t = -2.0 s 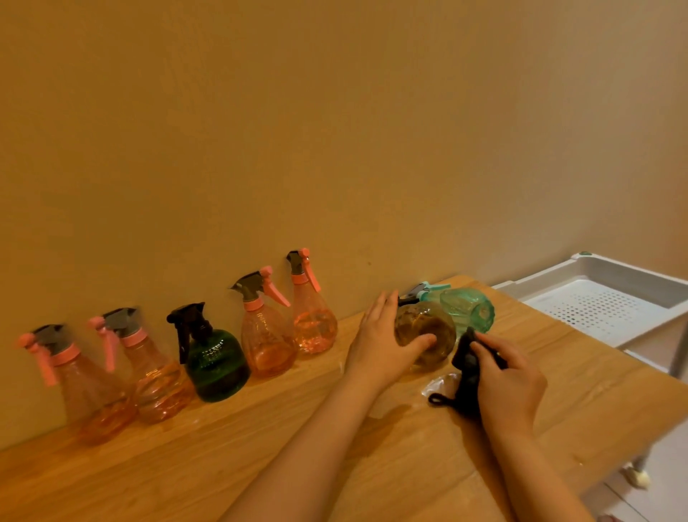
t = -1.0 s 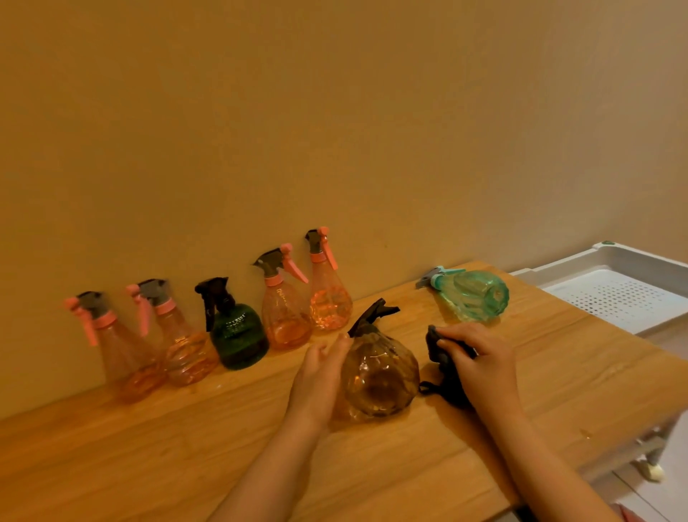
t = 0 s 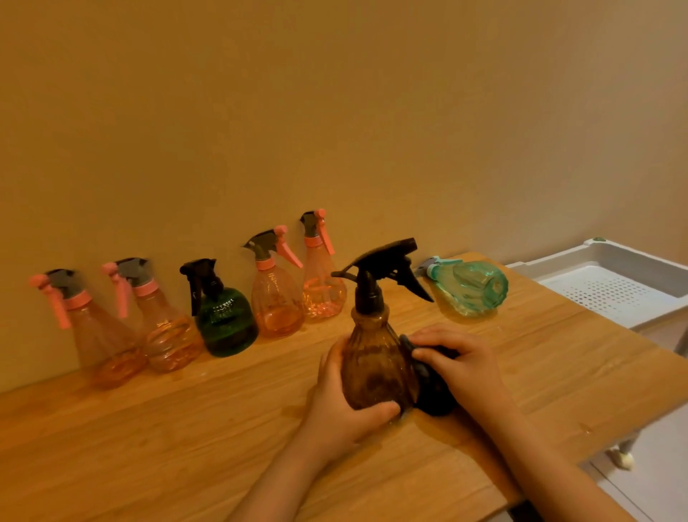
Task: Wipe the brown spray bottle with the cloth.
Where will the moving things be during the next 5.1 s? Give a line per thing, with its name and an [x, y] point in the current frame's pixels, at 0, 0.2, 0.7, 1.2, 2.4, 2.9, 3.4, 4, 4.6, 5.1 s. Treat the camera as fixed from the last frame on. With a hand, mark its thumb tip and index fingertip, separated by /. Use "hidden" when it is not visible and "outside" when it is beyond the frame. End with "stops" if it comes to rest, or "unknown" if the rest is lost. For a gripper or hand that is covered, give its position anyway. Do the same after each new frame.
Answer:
brown spray bottle: [376, 350] [371, 351] [348, 338] [359, 347] [357, 355] [357, 341] [356, 343] [355, 344] [369, 358] [373, 351]
dark cloth: [429, 384] [426, 386] [410, 393] [402, 391] [403, 399] [406, 396] [412, 395] [410, 378] [417, 371] [425, 348]
left hand: [404, 415]/[362, 335] [394, 399]/[360, 334] [377, 367]/[331, 325] [372, 376]/[335, 317] [381, 396]/[349, 332] [385, 386]/[334, 318] [384, 402]/[339, 306] [393, 405]/[343, 311] [388, 400]/[353, 324] [391, 402]/[359, 329]
right hand: [408, 354]/[404, 336] [408, 355]/[401, 339] [396, 360]/[389, 350] [393, 353]/[388, 341] [392, 357]/[386, 348] [396, 354]/[389, 343] [400, 351]/[396, 338] [394, 337]/[384, 324] [379, 329]/[368, 322] [395, 305]/[382, 301]

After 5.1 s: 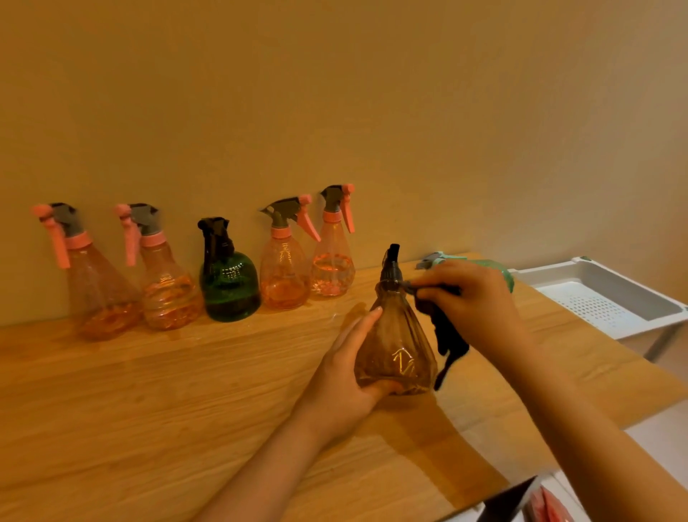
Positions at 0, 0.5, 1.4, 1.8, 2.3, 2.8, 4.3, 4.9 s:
brown spray bottle: [393, 332] [391, 330] [392, 324] [386, 324] [381, 325] [374, 327] [359, 319] [354, 319]
dark cloth: [446, 334] [443, 395] [436, 389] [426, 388] [421, 392] [418, 391] [415, 405] [404, 369]
left hand: [404, 382]/[384, 307] [402, 376]/[381, 304] [411, 377]/[388, 305] [394, 369]/[366, 297] [379, 343]/[367, 304] [379, 358]/[366, 308] [359, 331]/[363, 305] [355, 331]/[357, 300]
right hand: [420, 289]/[409, 284] [418, 357]/[406, 345] [422, 348]/[423, 329] [419, 347]/[422, 328] [410, 357]/[413, 339] [408, 355]/[410, 337] [408, 362]/[402, 348] [386, 333]/[381, 318]

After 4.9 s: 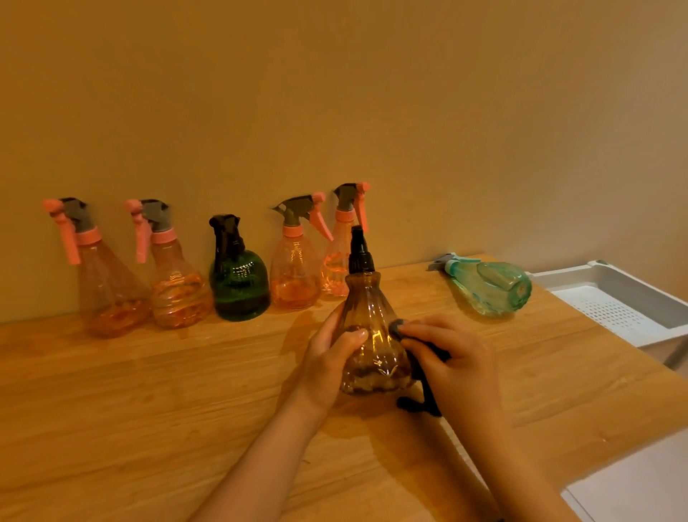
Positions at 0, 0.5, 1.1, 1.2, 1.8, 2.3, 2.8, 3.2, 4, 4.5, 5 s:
dark cloth: [421, 377] [409, 416] [418, 422] [416, 423] [412, 318] [421, 406] [399, 384] [413, 411] [418, 412] [412, 420] [410, 418]
left hand: [371, 336]/[372, 302] [363, 329]/[372, 309] [385, 327]/[373, 307] [379, 328]/[374, 305] [390, 346]/[381, 304] [374, 331]/[372, 307] [370, 328]/[372, 310] [375, 334]/[371, 308] [384, 348]/[378, 315] [373, 338]/[372, 316] [368, 339]/[368, 307]
right hand: [402, 338]/[398, 322] [405, 383]/[398, 369] [416, 384]/[409, 370] [411, 387]/[405, 372] [407, 275]/[404, 261] [411, 365]/[405, 349] [383, 388]/[378, 373] [411, 377]/[402, 365] [414, 375]/[404, 360] [406, 396]/[403, 382] [405, 390]/[398, 383]

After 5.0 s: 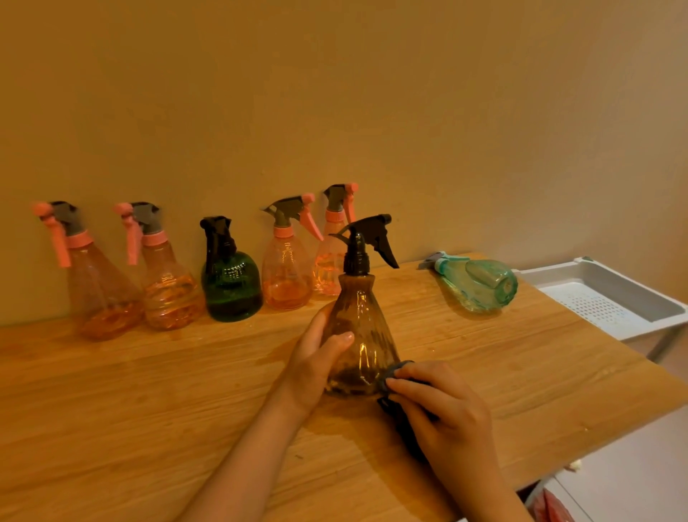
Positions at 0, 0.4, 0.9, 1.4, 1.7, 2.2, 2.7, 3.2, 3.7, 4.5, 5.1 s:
brown spray bottle: [359, 321] [362, 326] [358, 322] [353, 321] [353, 319] [356, 321] [344, 317] [351, 320] [365, 327] [357, 321] [362, 329]
dark cloth: [398, 411] [389, 324] [398, 411] [385, 411] [391, 412] [384, 323] [392, 413] [397, 407] [392, 326] [387, 417] [399, 387]
left hand: [357, 336]/[358, 304] [358, 338]/[361, 299] [351, 331]/[356, 304] [338, 327]/[352, 308] [354, 326]/[355, 307] [357, 335]/[359, 303] [347, 319]/[349, 312] [334, 320]/[350, 310] [370, 342]/[370, 306] [353, 327]/[361, 317] [366, 332]/[371, 308]
right hand: [394, 384]/[386, 378] [377, 281]/[373, 268] [389, 382]/[383, 367] [377, 390]/[373, 376] [383, 383]/[383, 366] [374, 287]/[368, 274] [385, 392]/[377, 382] [392, 384]/[384, 374] [383, 293]/[381, 277] [376, 403]/[372, 391] [386, 348]/[379, 334]

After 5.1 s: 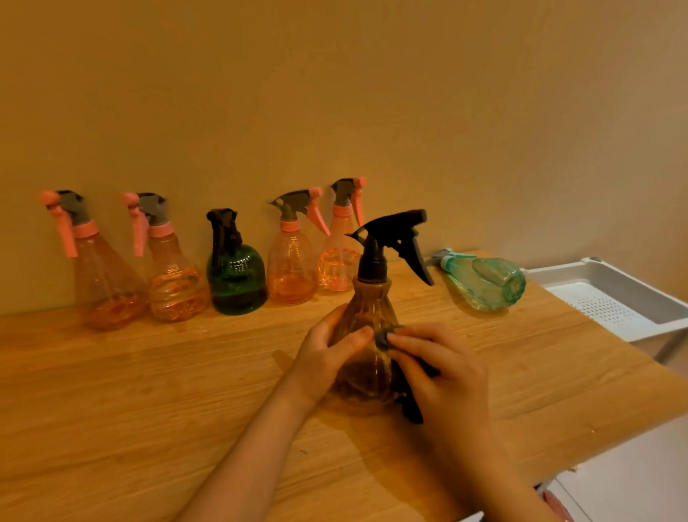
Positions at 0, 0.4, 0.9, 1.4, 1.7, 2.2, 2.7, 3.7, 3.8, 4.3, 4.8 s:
brown spray bottle: [370, 326] [363, 321] [353, 317] [359, 314] [359, 315] [364, 317] [365, 318] [361, 314] [368, 319] [365, 319] [360, 315]
dark cloth: [406, 385] [400, 366] [402, 410] [396, 415] [400, 382] [402, 349] [415, 405] [403, 405] [404, 406] [394, 327] [408, 402]
left hand: [375, 329]/[379, 305] [359, 322]/[371, 319] [352, 308]/[362, 313] [363, 310]/[363, 301] [359, 323]/[366, 304] [362, 323]/[370, 304] [358, 322]/[370, 308] [363, 324]/[367, 306] [371, 328]/[371, 305] [368, 327]/[371, 300] [354, 318]/[365, 312]
right hand: [394, 346]/[387, 332] [388, 332]/[387, 318] [399, 383]/[392, 371] [389, 389]/[383, 379] [388, 343]/[384, 329] [384, 314]/[380, 297] [407, 378]/[404, 360] [399, 381]/[392, 370] [400, 377]/[394, 365] [380, 287]/[376, 274] [402, 375]/[399, 360]

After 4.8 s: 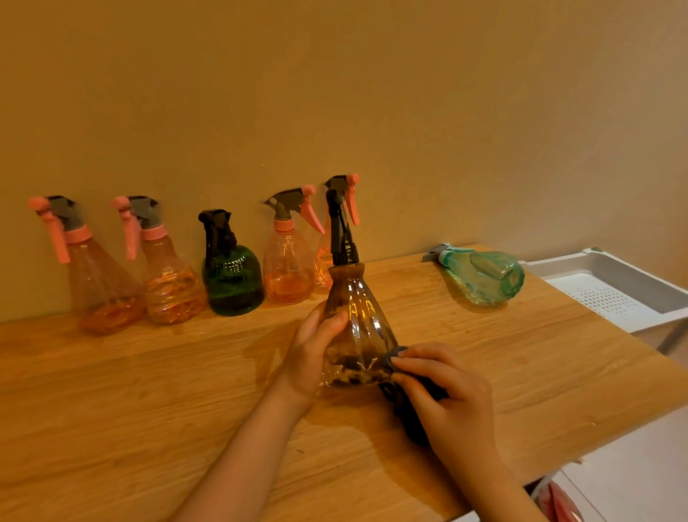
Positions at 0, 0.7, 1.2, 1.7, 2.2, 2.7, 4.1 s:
dark cloth: [403, 398] [385, 397] [399, 397] [383, 328] [395, 394] [387, 401] [397, 393]
left hand: [347, 316]/[359, 309] [344, 306]/[351, 301] [364, 326]/[360, 302] [363, 332]/[362, 306] [359, 328]/[353, 296] [345, 315]/[348, 304] [348, 315]/[355, 297]
right hand: [396, 372]/[393, 357] [377, 374]/[373, 361] [390, 357]/[387, 343] [365, 290]/[360, 276] [391, 368]/[388, 353] [379, 377]/[375, 361] [391, 362]/[384, 350]

